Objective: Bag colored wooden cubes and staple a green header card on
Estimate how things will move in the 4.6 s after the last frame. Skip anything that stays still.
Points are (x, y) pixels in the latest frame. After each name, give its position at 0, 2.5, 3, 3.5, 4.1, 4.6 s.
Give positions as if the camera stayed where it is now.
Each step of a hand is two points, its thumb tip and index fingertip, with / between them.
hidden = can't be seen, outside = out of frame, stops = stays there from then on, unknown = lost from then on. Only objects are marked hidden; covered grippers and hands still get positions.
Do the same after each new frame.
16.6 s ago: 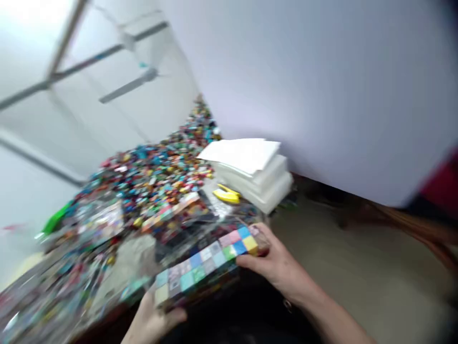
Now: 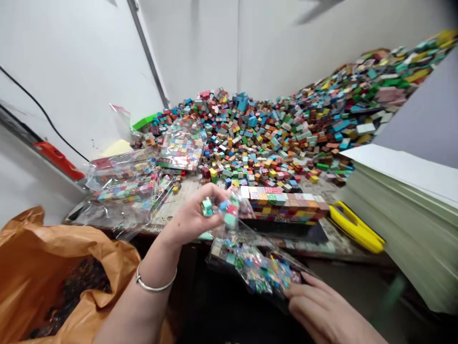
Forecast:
clear bag of colored cubes: (254, 265) hidden hidden (249, 273) (272, 282) (256, 269)
small packet of green pieces: hidden hidden (80, 284) (149, 255) hidden hidden

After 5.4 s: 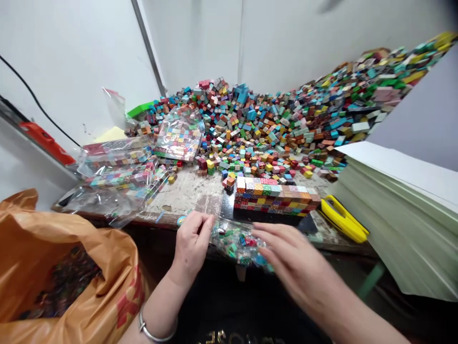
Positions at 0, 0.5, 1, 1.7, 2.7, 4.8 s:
clear bag of colored cubes: (240, 245) (245, 252) (250, 250) (261, 247) (250, 257) (273, 246)
left hand: (211, 219)/(214, 228) (203, 217)/(205, 227) (206, 211)/(210, 221) (242, 255)/(229, 211) (237, 250)/(231, 215) (221, 215)/(220, 200)
right hand: (266, 251)/(254, 237) (296, 265)/(296, 275) (305, 266)/(305, 273) (298, 269)/(285, 244) (237, 257)/(242, 258) unknown

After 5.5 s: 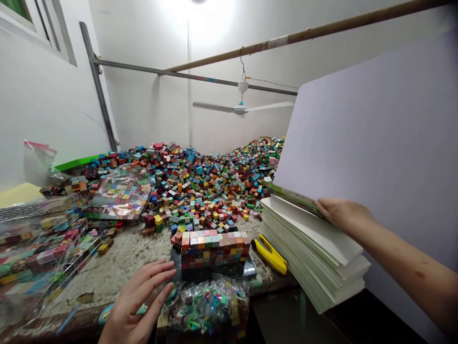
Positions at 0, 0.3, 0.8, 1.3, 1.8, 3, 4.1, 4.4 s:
green header card: (293, 198) (287, 194) (200, 259) (212, 278) (220, 275) (226, 305) outside outside
left hand: (169, 291)/(176, 276) (182, 273)/(187, 251) (168, 251)/(180, 237) (185, 272)/(189, 255) (192, 276)/(188, 245) (228, 314)/(240, 326) outside outside
right hand: (315, 204)/(323, 214) (302, 184)/(295, 187) (222, 255)/(216, 239) (229, 252)/(221, 243) (236, 263)/(226, 248) (240, 252)/(236, 240) outside unknown

